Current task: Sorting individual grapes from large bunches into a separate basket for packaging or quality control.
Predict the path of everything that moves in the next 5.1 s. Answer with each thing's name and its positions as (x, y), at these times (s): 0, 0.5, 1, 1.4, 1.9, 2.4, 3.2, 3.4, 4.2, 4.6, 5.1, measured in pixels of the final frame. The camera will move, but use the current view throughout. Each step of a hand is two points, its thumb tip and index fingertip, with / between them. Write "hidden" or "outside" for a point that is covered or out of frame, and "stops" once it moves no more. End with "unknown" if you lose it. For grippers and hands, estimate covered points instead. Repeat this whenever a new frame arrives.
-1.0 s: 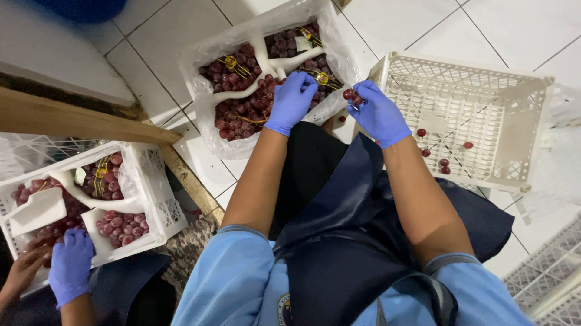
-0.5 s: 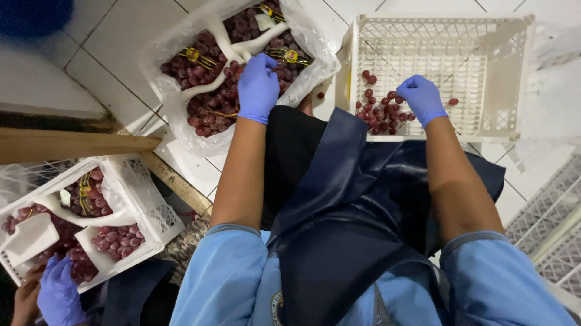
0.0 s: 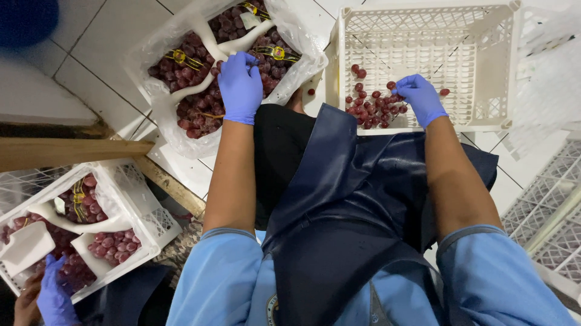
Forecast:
large bunch of red grapes: (204, 106) (204, 106) (204, 104) (215, 88) (219, 63) (224, 23) (234, 52) (229, 51) (233, 56) stops
small handful of red grapes: (396, 92) (394, 91) (385, 88) stops
small grape sprig with stem: hidden hidden hidden hidden hidden hidden (287, 51) (287, 51) (293, 57) (304, 68) (307, 64)
left hand: (250, 70)/(253, 65) (245, 76)/(250, 61) (250, 75)/(248, 79) (198, 50)/(197, 56) unknown
right hand: (398, 91)/(399, 84) (398, 89)/(398, 83) (419, 79)/(419, 78) (427, 67)/(429, 65) (412, 53)/(412, 53) (395, 63)/(395, 63) (309, 57)/(303, 45) (287, 61)/(275, 36) (300, 57)/(299, 48) (304, 71)/(295, 57) (304, 71)/(307, 72)

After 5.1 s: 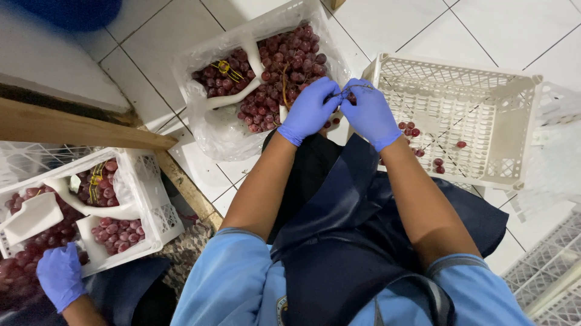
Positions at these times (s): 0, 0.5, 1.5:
small grape sprig with stem: (349, 94) (348, 98) (352, 107)

